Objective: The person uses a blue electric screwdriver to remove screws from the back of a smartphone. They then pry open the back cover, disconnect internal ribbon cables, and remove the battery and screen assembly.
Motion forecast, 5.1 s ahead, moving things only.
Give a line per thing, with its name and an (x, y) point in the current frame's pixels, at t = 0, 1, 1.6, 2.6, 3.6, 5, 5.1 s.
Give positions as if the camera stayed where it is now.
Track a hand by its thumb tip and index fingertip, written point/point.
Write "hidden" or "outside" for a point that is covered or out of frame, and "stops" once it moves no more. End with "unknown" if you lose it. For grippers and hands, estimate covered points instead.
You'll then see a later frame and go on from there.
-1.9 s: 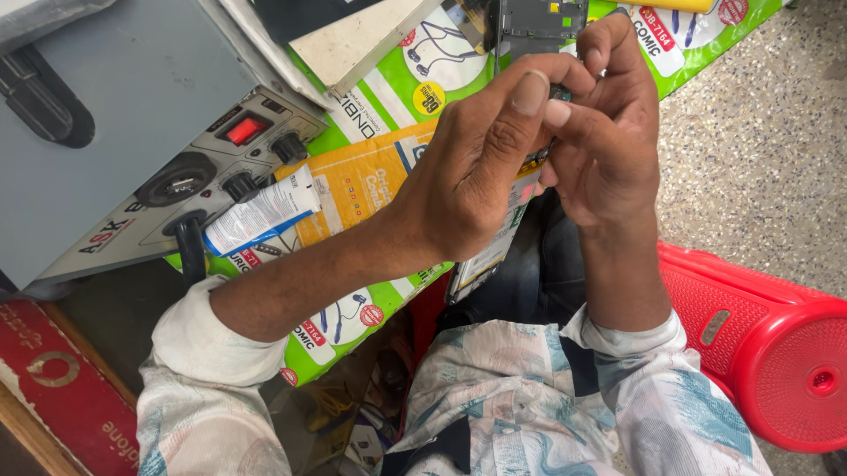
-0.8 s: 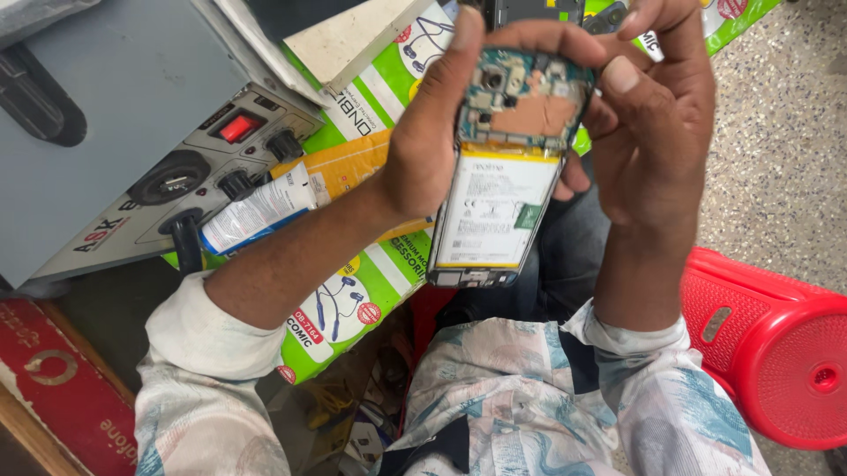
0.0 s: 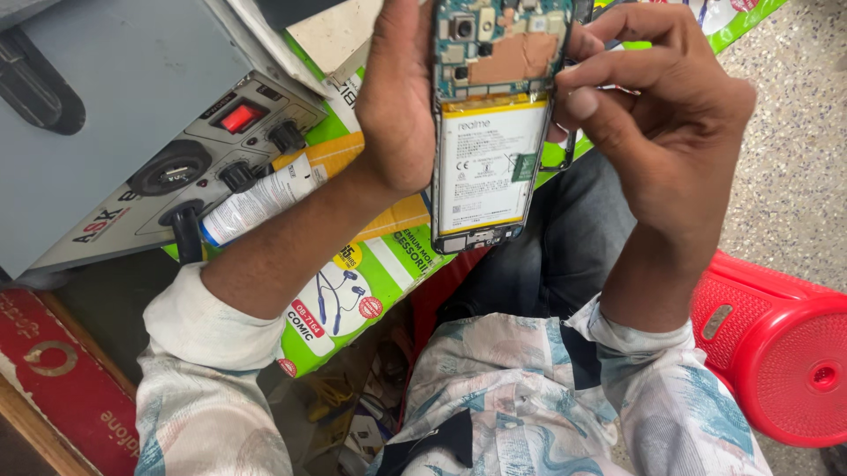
smartphone chassis with circuit board: (495, 116) (493, 115) (491, 118) (505, 146) (576, 170) (538, 192) (541, 190)
silver phone battery with yellow edges: (490, 165) (490, 161) (494, 163) (543, 194) hidden (658, 202) (665, 198)
left hand: outside/(518, 44) (407, 6)/(539, 34) (413, 16)/(534, 37) (504, 152)/(529, 67) (563, 299)/(594, 326) (527, 82)/(600, 75) (526, 78)/(607, 76)
right hand: (570, 93)/(575, 69) (526, 98)/(550, 67) (538, 100)/(565, 72) (558, 154)/(577, 153) (666, 168)/(592, 138) (716, 196)/(691, 222) (720, 185)/(698, 213)

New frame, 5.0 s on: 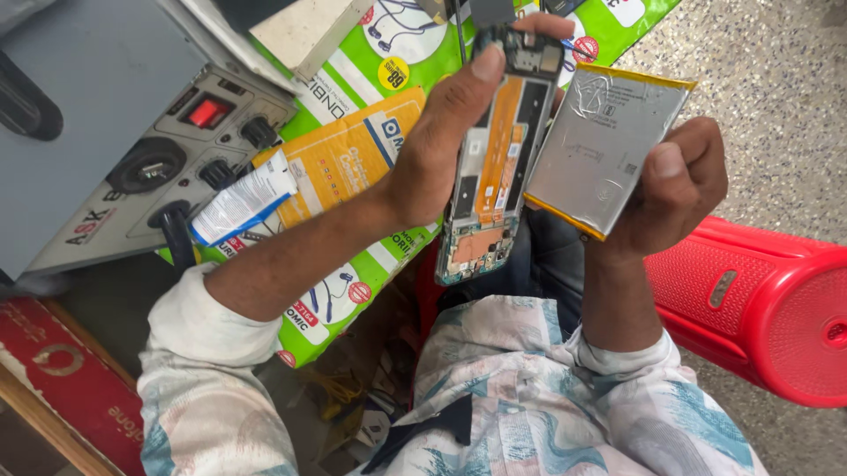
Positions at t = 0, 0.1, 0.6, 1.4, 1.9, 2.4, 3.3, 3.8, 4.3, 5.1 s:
smartphone chassis with circuit board: (498, 156) (500, 154) (491, 122) (436, 96) (440, 105) (420, 111) (436, 189) (485, 254) (489, 260) (432, 203)
silver phone battery with yellow edges: (606, 149) (615, 146) (637, 20) (567, 1) stops
black phone screen with green backing: hidden hidden hidden hidden hidden hidden (431, 187) (473, 252) (480, 257) (427, 201)
left hand: (468, 48)/(543, 38) (466, 44)/(550, 38) (412, 25)/(553, 52) (422, 72)/(481, 25) (440, 169)/(488, 47) (416, 187)/(468, 50) (458, 256)/(495, 95) (485, 283)/(515, 167) (515, 268)/(532, 175) (449, 264)/(497, 102)
right hand: (678, 147)/(661, 177) (683, 136)/(667, 167) (677, 16)/(694, 38) (611, 59)/(622, 59) (512, 153)/(517, 134) (495, 148)/(507, 119) (500, 151)/(569, 144) (519, 164)/(602, 167) (542, 163)/(601, 180) (509, 164)/(587, 119)

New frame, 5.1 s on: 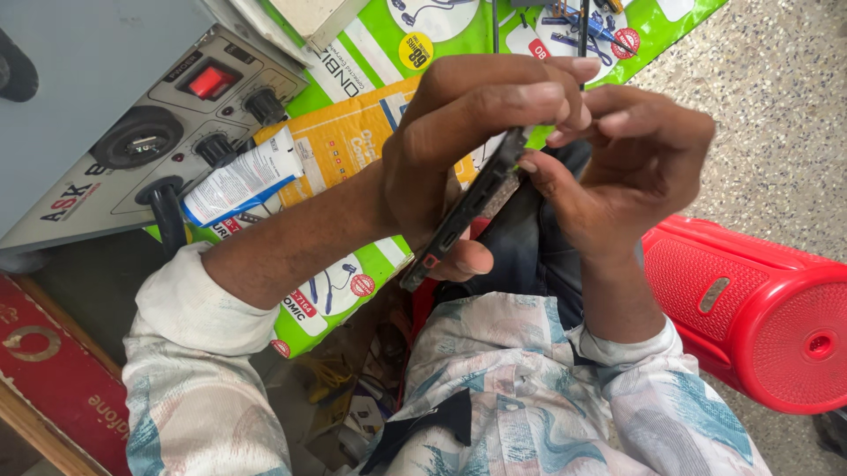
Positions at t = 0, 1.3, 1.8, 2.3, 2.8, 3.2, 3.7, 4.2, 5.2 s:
smartphone chassis with circuit board: (466, 209) (470, 48) (561, 29) (483, 105) (518, 166) (518, 173) (545, 155) (526, 154) (511, 157)
black phone screen with green backing: (461, 206) (470, 45) (561, 29) (483, 105) (518, 166) (518, 173) (546, 158) (530, 154) (552, 181)
left hand: (478, 277)/(553, 101) (514, 76)/(583, 43) outside outside/(574, 29) (512, 47)/(614, 91) (511, 44)/(610, 98) (554, 94)/(581, 141) (530, 79)/(547, 119) (518, 58)/(566, 80)
right hand: (537, 164)/(626, 122) (618, 119)/(589, 84) (610, 78)/(591, 58) (575, 145)/(562, 130) (575, 129)/(586, 112) (575, 119)/(576, 103) (591, 125)/(577, 128) (572, 99)/(563, 100) (630, 117)/(605, 121)

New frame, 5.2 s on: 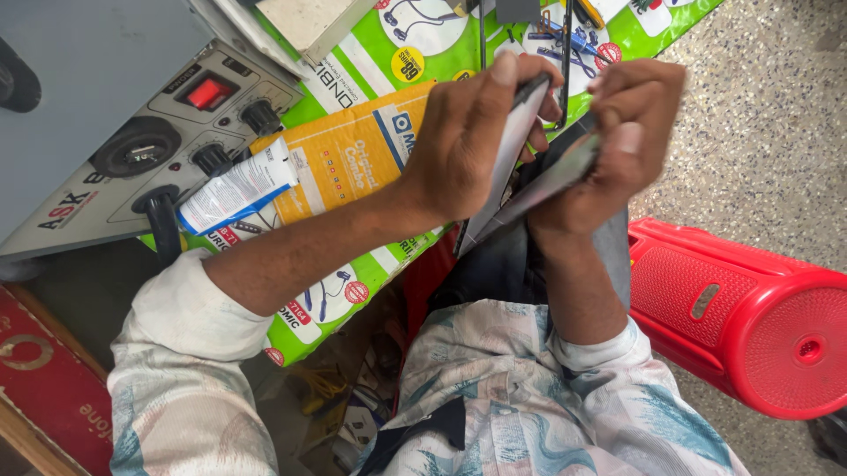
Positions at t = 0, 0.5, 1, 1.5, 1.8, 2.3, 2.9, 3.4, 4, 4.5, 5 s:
smartphone chassis with circuit board: (500, 165) (466, 118) (421, 87) (420, 84) (431, 85) (442, 92) (448, 94) (448, 98) (451, 100) stops
black phone screen with green backing: (540, 188) (565, 135) (471, 86) (468, 83) (491, 89) (506, 84) (504, 87) (500, 90) (503, 89) stops
left hand: (504, 70)/(552, 92) outside/(505, 28) outside (348, 3)/(391, 2) (354, 4)/(404, 3) (383, 16)/(431, 9) (382, 17)/(440, 6) (397, 6)/(445, 18) (406, 12)/(449, 18) (415, 12)/(445, 17) (397, 7)/(452, 31)
right hand: (612, 126)/(590, 131) (499, 206)/(661, 80) (471, 201)/(626, 56) (443, 194)/(491, 75) (463, 184)/(507, 73) (469, 179)/(497, 70) (478, 197)/(493, 79) (471, 209)/(485, 80) (469, 209)/(490, 81) (475, 199)/(491, 87) (477, 202)/(487, 100)

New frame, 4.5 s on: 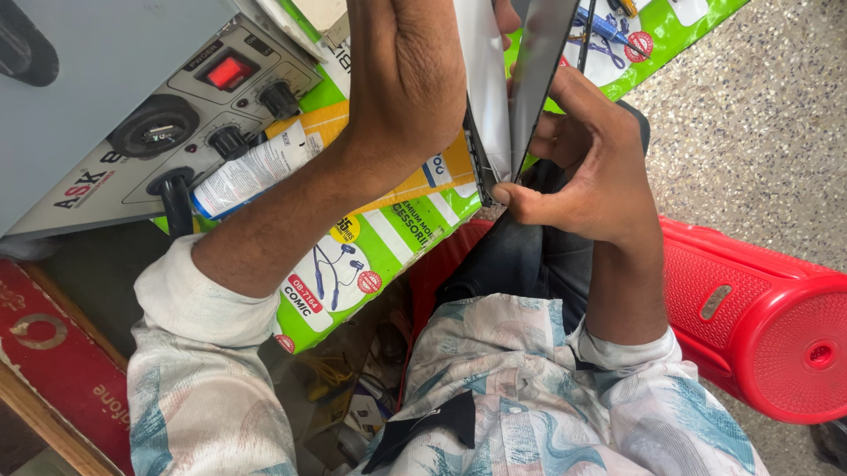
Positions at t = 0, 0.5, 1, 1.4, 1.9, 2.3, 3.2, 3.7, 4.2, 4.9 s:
smartphone chassis with circuit board: (482, 86) (483, 87) (466, 86) (469, 86) (471, 86) (475, 85) (505, 74) (519, 69) (521, 67) (558, 79)
black phone screen with green backing: (536, 77) (533, 77) (487, 86) (504, 86) (511, 82) (512, 81) (507, 68) (560, 62) (559, 60) (609, 58)
left hand: outside outside/(483, 14) outside/(455, 8) outside/(476, 13) outside/(475, 2) outside/(471, 11) unknown
right hand: (495, 191)/(516, 74) (496, 193)/(511, 89) (477, 214)/(502, 70) (483, 218)/(502, 73) (485, 201)/(510, 72) (498, 189)/(525, 76) (494, 164)/(519, 85) (550, 153)/(545, 98) (558, 134)/(539, 120) (566, 116)/(592, 57)

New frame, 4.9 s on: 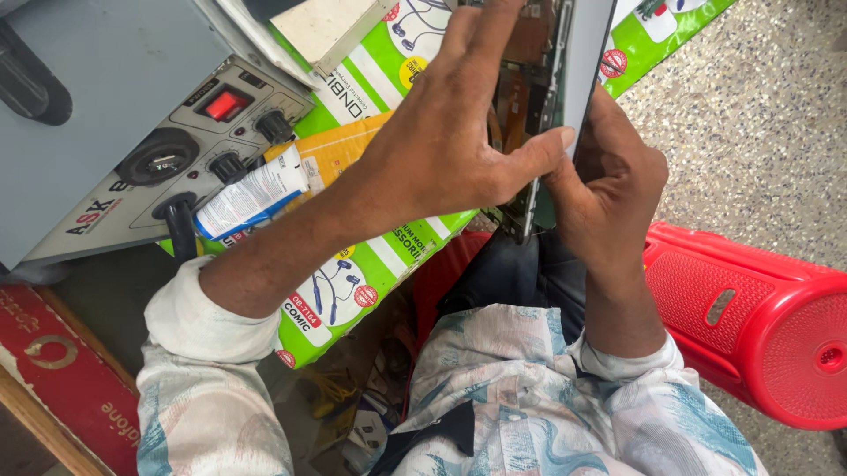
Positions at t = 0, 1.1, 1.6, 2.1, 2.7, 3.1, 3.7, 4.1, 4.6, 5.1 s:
smartphone chassis with circuit board: (532, 99) (551, 131) (553, 137) (550, 144) (511, 140) (514, 134) (520, 131) (528, 133) (530, 123) (522, 95)
black phone screen with green backing: (582, 77) (633, 69) (640, 75) (636, 87) (583, 109) (574, 106) (584, 104) (597, 96) (603, 84) (598, 59)
left hand: (536, 138)/outside (532, 193)/(515, 27) (534, 203)/(528, 28) (536, 211)/(533, 26) (540, 137)/(505, 12) (537, 113)/(512, 14) (544, 135)/(515, 17) (556, 158)/(519, 20) (558, 168)/(511, 5) (553, 152)/(502, 6)
right hand: (546, 131)/(566, 76) (621, 129)/(608, 88) (636, 129)/(615, 84) (646, 141)/(624, 97) (681, 125)/(609, 101) (671, 98)/(598, 86) (672, 107)/(608, 90) (677, 110)/(615, 92) (675, 109)/(614, 93) (758, 74)/(684, 65)

